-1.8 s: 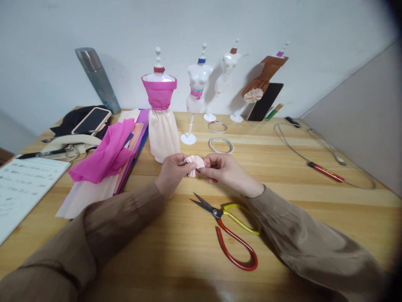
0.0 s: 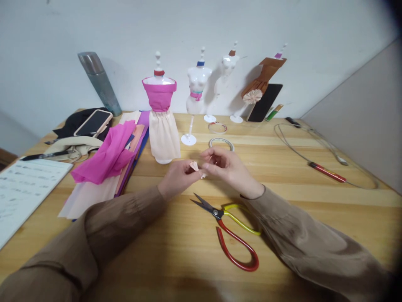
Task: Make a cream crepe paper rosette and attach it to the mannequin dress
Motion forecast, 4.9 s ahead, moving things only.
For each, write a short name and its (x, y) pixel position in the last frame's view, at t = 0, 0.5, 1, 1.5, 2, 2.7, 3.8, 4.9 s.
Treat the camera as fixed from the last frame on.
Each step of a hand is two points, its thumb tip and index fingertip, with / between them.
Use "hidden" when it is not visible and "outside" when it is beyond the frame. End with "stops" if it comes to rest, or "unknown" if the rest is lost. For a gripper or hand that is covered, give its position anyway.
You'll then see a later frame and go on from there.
cream crepe paper rosette: (197, 169) (197, 165) (200, 169) (202, 167) (198, 166) (192, 164) (200, 170) (203, 175)
left hand: (205, 173)/(198, 179) (205, 171)/(204, 170) (207, 175)/(205, 176) (208, 174)/(204, 171) (199, 167)/(196, 169) (201, 169)/(198, 169) (203, 175)/(201, 174) (205, 177)/(203, 175)
right hand: (200, 166)/(201, 160) (201, 165)/(205, 166) (199, 168)/(198, 163) (201, 161)/(207, 163) (201, 164)/(204, 162) (199, 168)/(201, 170) (200, 166)/(207, 168) (198, 169)/(206, 172)

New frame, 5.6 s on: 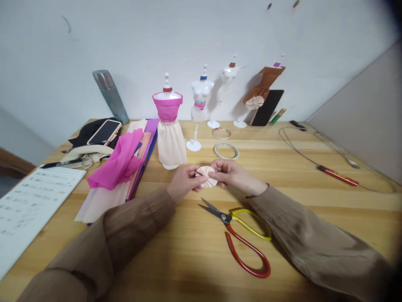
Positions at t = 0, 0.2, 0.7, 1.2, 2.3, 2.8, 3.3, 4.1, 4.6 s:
cream crepe paper rosette: (207, 176) (207, 178) (206, 178) (205, 175) (206, 168) (206, 167) (209, 169) (209, 176) (207, 176)
left hand: (212, 179)/(209, 175) (210, 177)/(207, 178) (208, 172)/(206, 178) (212, 177)/(208, 174) (211, 173)/(207, 173) (209, 171)/(207, 176) (208, 176)/(209, 177) (214, 181)/(208, 166) (208, 173)/(204, 174)
right hand: (206, 174)/(214, 175) (207, 175)/(213, 177) (207, 174)/(213, 175) (206, 172)/(212, 173) (209, 166)/(213, 166) (205, 173)/(206, 169) (203, 176)/(206, 176) (205, 186)/(206, 185) (202, 177)/(209, 180)

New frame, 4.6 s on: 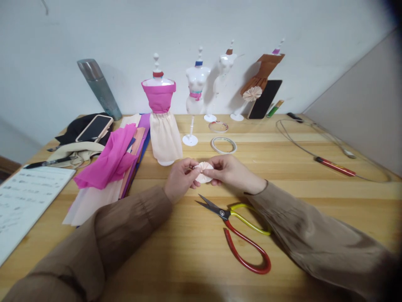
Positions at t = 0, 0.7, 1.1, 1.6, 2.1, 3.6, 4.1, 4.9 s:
cream crepe paper rosette: (203, 172) (200, 170) (199, 168) (199, 169) (198, 169) (197, 166) stops
left hand: (205, 169)/(200, 169) (203, 165)/(201, 167) (205, 167)/(199, 168) (206, 167)/(200, 168) (205, 166)/(200, 169) (202, 163)/(201, 166) (200, 160)/(200, 163) (202, 163)/(200, 166)
right hand: (199, 173)/(206, 176) (200, 171)/(205, 171) (224, 146)/(224, 141) (232, 122)/(230, 122) (220, 127)/(220, 125) (205, 171)/(207, 174) (206, 170)/(208, 173) (211, 166)/(212, 170)

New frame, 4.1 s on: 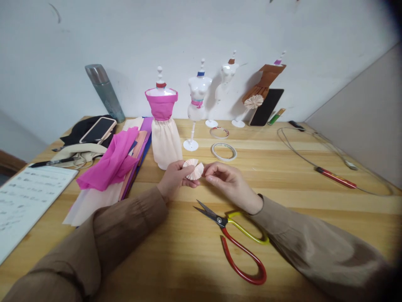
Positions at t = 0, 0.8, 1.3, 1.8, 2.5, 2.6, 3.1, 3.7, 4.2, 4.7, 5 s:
cream crepe paper rosette: (193, 169) (196, 170) (196, 171) (198, 172) (200, 173) (200, 173) stops
left hand: (200, 166)/(199, 169) (201, 169)/(199, 171) (201, 169)/(199, 173) (205, 171)/(202, 174) (205, 170)/(203, 179) (205, 170)/(204, 181) (206, 169)/(202, 180) (206, 171)/(203, 180) (206, 174)/(203, 181) stops
right hand: (205, 176)/(207, 180) (210, 173)/(211, 176) (206, 176)/(207, 179) (205, 173)/(204, 176) (205, 173)/(203, 175) (205, 174)/(202, 175) (203, 175)/(202, 175) (201, 175)/(206, 172) (201, 176)/(204, 160) (201, 177)/(202, 163) (202, 177)/(202, 164)

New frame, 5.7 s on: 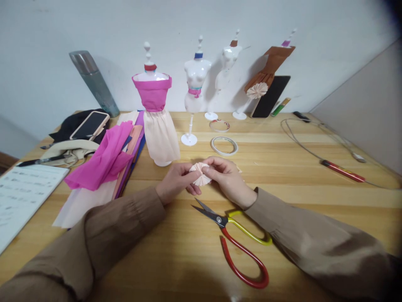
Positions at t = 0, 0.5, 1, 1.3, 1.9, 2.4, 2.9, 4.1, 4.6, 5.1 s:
left hand: (207, 173)/(203, 181) (208, 170)/(202, 180) (203, 165)/(201, 177) (201, 163)/(201, 171) (202, 171)/(199, 174) (201, 170)/(197, 175) (202, 174)/(199, 169) (202, 175)/(198, 179) (201, 167)/(199, 166) (197, 163)/(194, 171)
right hand: (203, 169)/(203, 168) (203, 168)/(204, 167) (203, 165)/(205, 168) (201, 164)/(203, 166) (195, 165)/(203, 170) (199, 166)/(201, 169) (202, 161)/(204, 164) (198, 175)/(204, 177) (200, 165)/(204, 170) (201, 165)/(204, 169)

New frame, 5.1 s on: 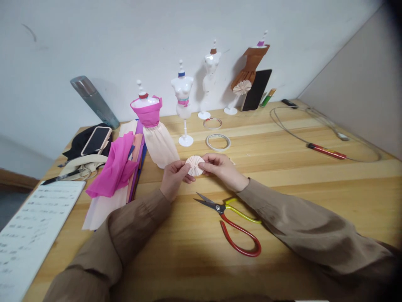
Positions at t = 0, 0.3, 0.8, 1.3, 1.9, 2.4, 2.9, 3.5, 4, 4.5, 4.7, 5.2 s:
cream crepe paper rosette: (195, 166) (194, 169) (201, 173) (198, 169) (188, 164) (191, 166) (187, 152) (172, 137) (149, 135) (148, 133) stops
left hand: (195, 164)/(193, 170) (194, 163)/(194, 169) (202, 169)/(200, 174) (202, 169)/(200, 171) (190, 163)/(191, 164) (194, 165)/(193, 166) (189, 157)/(188, 156) (124, 140)/(148, 152) (102, 117)/(132, 116) unknown
right hand: (197, 165)/(201, 167) (196, 171)/(201, 171) (197, 166)/(202, 168) (198, 163)/(203, 166) (237, 215)/(217, 207) (214, 185)/(205, 176) (189, 157)/(193, 156) (177, 137)/(181, 137) (159, 133)/(163, 136) (158, 132)/(162, 136) (158, 132)/(164, 136) (157, 131)/(161, 135)

